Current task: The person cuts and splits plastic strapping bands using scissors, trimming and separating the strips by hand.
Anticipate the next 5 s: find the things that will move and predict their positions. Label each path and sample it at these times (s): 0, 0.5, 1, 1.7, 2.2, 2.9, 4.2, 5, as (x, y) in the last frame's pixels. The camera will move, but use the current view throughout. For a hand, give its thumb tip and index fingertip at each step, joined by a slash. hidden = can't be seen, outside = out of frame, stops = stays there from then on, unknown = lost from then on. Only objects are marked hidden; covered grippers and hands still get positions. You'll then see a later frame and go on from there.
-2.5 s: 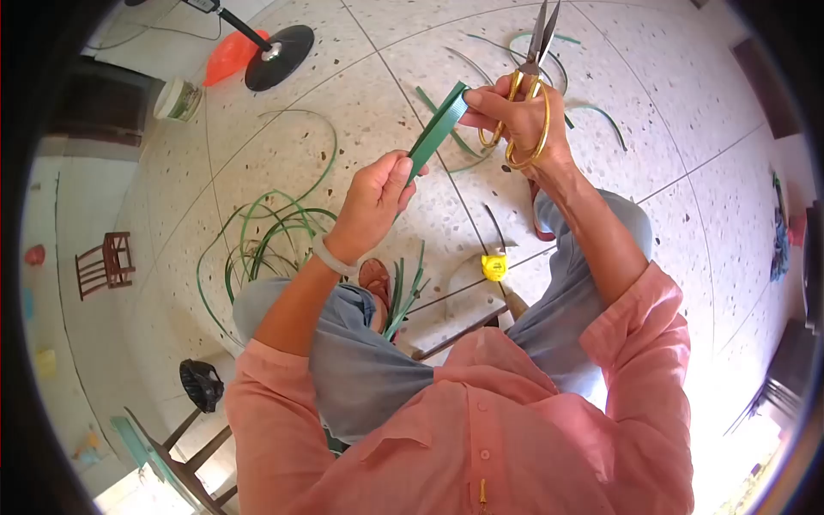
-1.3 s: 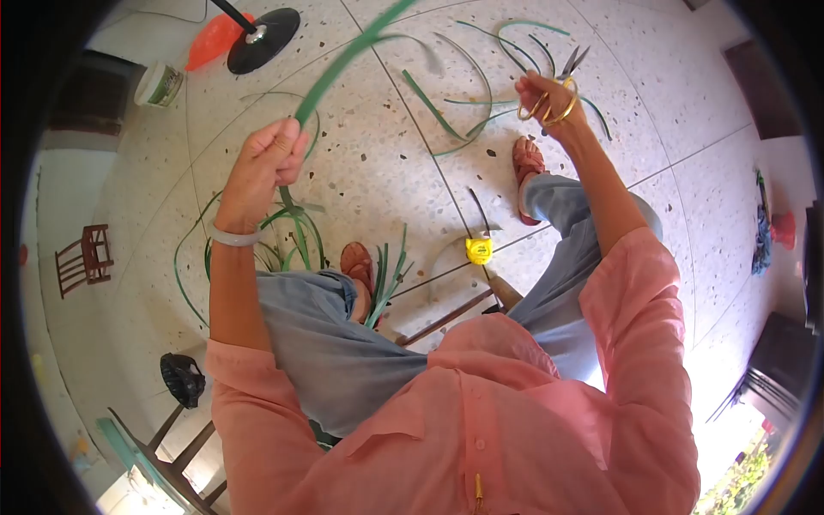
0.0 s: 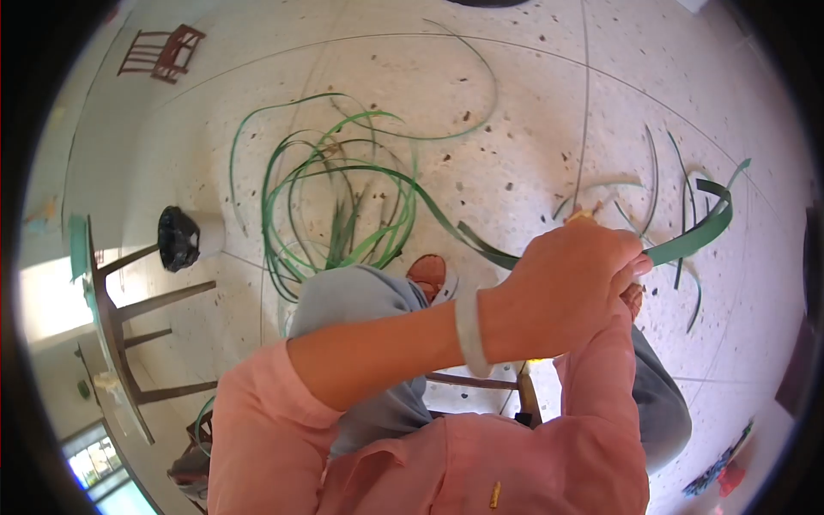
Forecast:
gold-handled scissors: (582, 215) (566, 192) (584, 147) (755, 332) (760, 334) (722, 354) (590, 353) (581, 336)
green strap length (measuring template): (682, 245) (676, 256) (665, 172) (698, 327) (688, 301) (703, 285) (696, 293) (678, 284)
green strap length: (678, 247) (673, 259) (662, 175) (693, 327) (683, 301) (700, 286) (690, 296) (673, 287)
green strap length: (386, 174) (412, 153) (361, 201) hidden hidden hidden hidden hidden
short green strap offcut: (483, 245) (494, 270) (515, 214) (541, 131) stops
left hand: (645, 265)/(615, 273) (616, 285)/(618, 276) (630, 205)/(612, 216) (679, 360)/(641, 374) (662, 333)/(627, 349) (686, 293)/(661, 313) (676, 306)/(650, 321) (659, 299)/(633, 316)
right hand: (577, 210)/(586, 222) (555, 190)/(564, 199) (568, 161)/(557, 164) (748, 299)/(745, 291) (767, 314)/(751, 297) (726, 327)/(703, 337) (567, 382)/(598, 357) (573, 356)/(585, 352)

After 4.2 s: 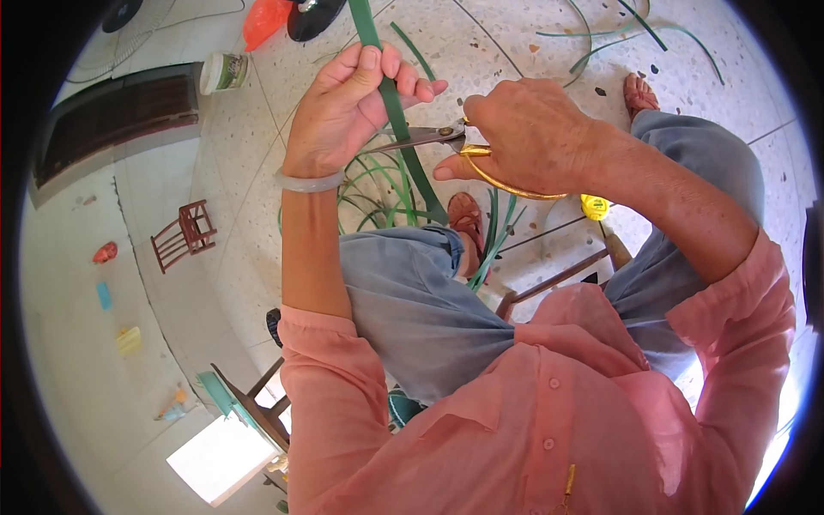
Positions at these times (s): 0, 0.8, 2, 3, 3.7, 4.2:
gold-handled scissors: (458, 136) (470, 135) (481, 130) (534, 254) (532, 294) (533, 255)
green strap length (measuring template): (366, 26) (385, 34) (408, 34) (366, 127) (278, 46) (277, 50)
green strap length: (368, 32) (376, 46) (401, 51) (349, 157) (217, 105) (233, 106)
green strap length: hidden hidden hidden (477, 226) (510, 242) (496, 211)
left hand: (373, 47)/(384, 74) (395, 54)/(408, 82) (422, 53)/(434, 71) (347, 83)/(356, 76) (301, 87)/(314, 77) (298, 94)/(317, 83)
right hand: (448, 173)/(502, 134) (472, 154)/(509, 145) (500, 135)/(514, 136) (539, 263)/(534, 254) (539, 293)/(536, 287) (540, 257)/(536, 252)

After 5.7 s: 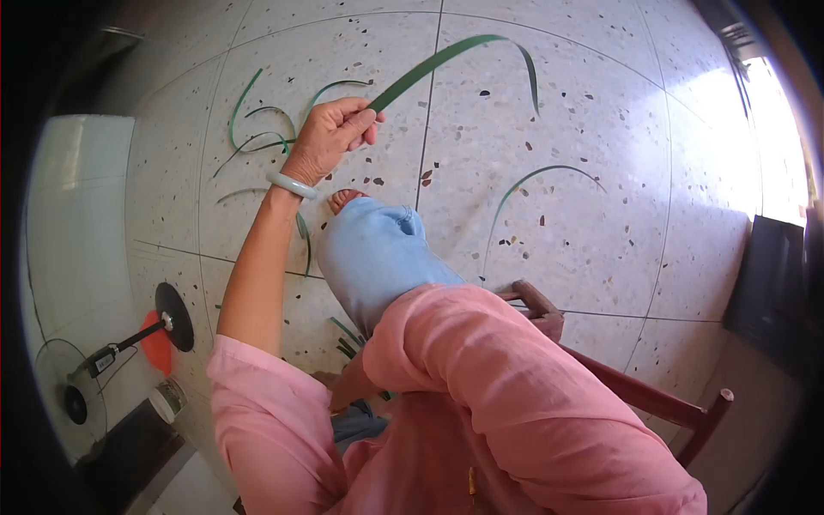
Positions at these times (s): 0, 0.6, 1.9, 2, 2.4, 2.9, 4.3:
gold-handled scissors: hidden (216, 354) (189, 392) (182, 392) (183, 382) (163, 380) (160, 380)
green strap length (measuring template): (444, 55) (157, 386) (226, 413) (227, 416) (235, 421) (250, 431) (194, 405)
green strap length: hidden (274, 417) (255, 424) (246, 425) (244, 419) (261, 440) (191, 403)
left hand: (381, 121)/(390, 126) (200, 408)/(203, 403) (183, 408)/(185, 403) (182, 408)/(187, 395) (181, 413)/(191, 396) (187, 405)/(210, 402) (203, 408)/(229, 408)
right hand: (309, 392)/(312, 383) (212, 376)/(226, 376) (199, 410)/(203, 404) (191, 410)/(193, 404) (195, 402)/(198, 395) (181, 403)/(183, 392) (170, 400)/(173, 392)

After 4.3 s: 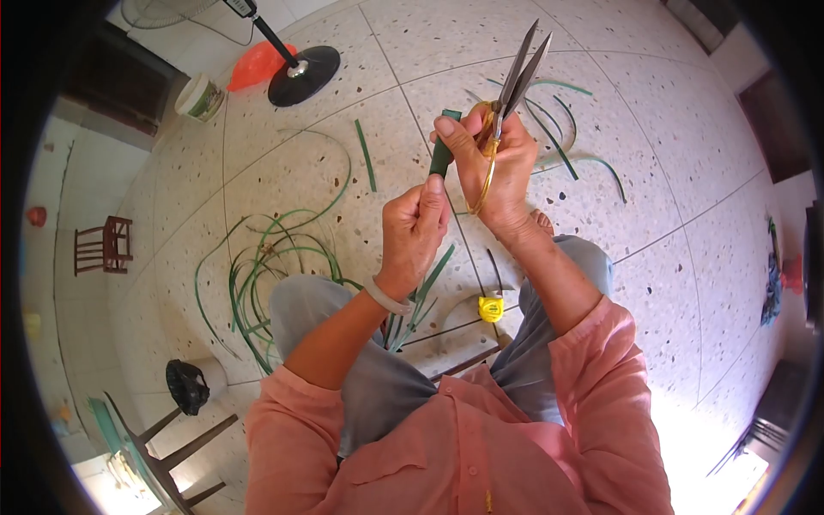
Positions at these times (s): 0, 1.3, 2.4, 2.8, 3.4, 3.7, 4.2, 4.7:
gold-handled scissors: (497, 113) (502, 116) (520, 116) (587, 116) (410, 269) (404, 271) (399, 282) (399, 281)
green strap length (measuring template): (439, 165) (449, 176) (432, 153) (440, 175) (318, 219) (344, 221) (359, 229) (365, 232)
green strap length: (442, 160) (448, 171) (435, 151) (443, 172) (328, 239) (348, 241) (361, 248) (365, 250)
left hand: (435, 181)/(439, 220) (447, 191)/(457, 211) (415, 174)/(412, 203) (411, 210)/(395, 235) (277, 140)/(277, 161) (335, 145)/(333, 161) (357, 150)/(357, 164) (367, 148)/(371, 172)
right hand: (442, 121)/(467, 131) (452, 120)/(476, 132) (490, 87)/(497, 101) (562, 82)/(562, 92) (387, 288)/(426, 292) (388, 296)/(440, 292) (389, 305)/(433, 293) (385, 306)/(432, 292)

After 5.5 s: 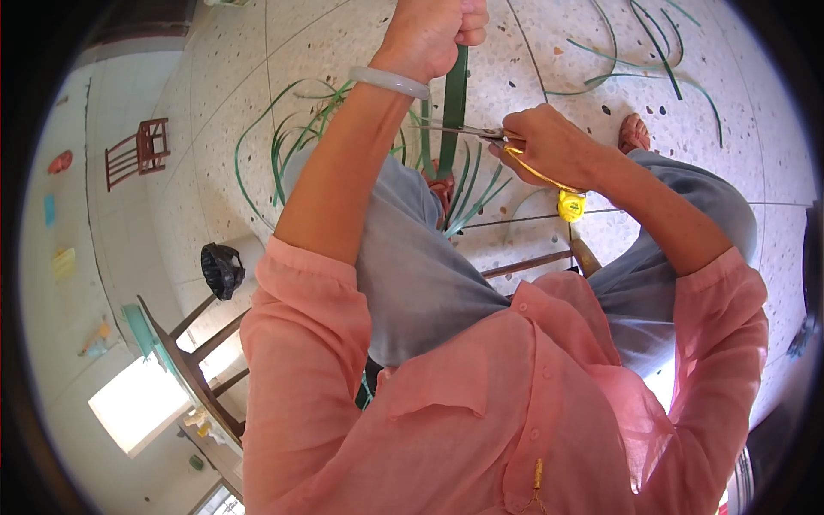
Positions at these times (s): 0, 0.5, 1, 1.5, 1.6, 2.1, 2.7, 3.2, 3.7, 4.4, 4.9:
gold-handled scissors: (497, 135) (496, 142) (495, 142) (551, 66) (577, 31) (749, 74) (694, 324) (749, 282) (693, 95) (632, 75) (612, 63)
green strap length (measuring template): (457, 71) (463, 75) (457, 69) (470, 9) outside (576, 17) (590, 42) (630, 82) (624, 244) (627, 160) (613, 146)
green strap length: (455, 97) (462, 101) (456, 96) (476, 31) outside (748, 111) (704, 329) (677, 350) hidden hidden hidden
long green strapping band: hidden hidden hidden hidden hidden hidden hidden hidden (314, 255) (314, 255) (317, 285)
left hand: outside outside outside outside outside/(539, 21) (597, 26)/(601, 51) (576, 64)/(580, 74) (622, 119)/(626, 141) (558, 337)/(552, 351) (376, 251)/(378, 258) (357, 279)/(360, 276)
right hand: (500, 149)/(524, 148) (498, 154)/(524, 155) (507, 155)/(518, 154) (525, 70)/(534, 98) (547, 16)/(538, 46) (710, 34)/(703, 41) (689, 322)/(687, 327) (751, 269)/(741, 266) (670, 47)/(654, 57) (613, 52)/(608, 54) (588, 44)/(582, 48)

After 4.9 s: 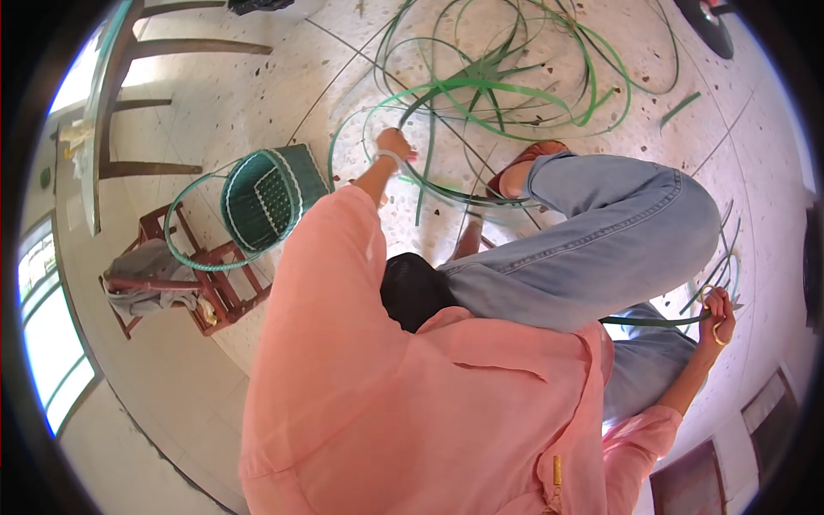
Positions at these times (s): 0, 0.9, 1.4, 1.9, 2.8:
gold-handled scissors: (721, 312) (726, 312) (721, 339) (733, 334) (760, 321)
green strap length (measuring template): (676, 322) (682, 316) (686, 338) (714, 330) (775, 305)
long green strapping band: (409, 113) outside hidden outside (767, 248)
left hand: (400, 133)/(405, 134) (172, 15)/(182, 15) unknown
right hand: (727, 293)/(725, 291) (730, 293)/(728, 291) (732, 325)/(727, 326) unknown

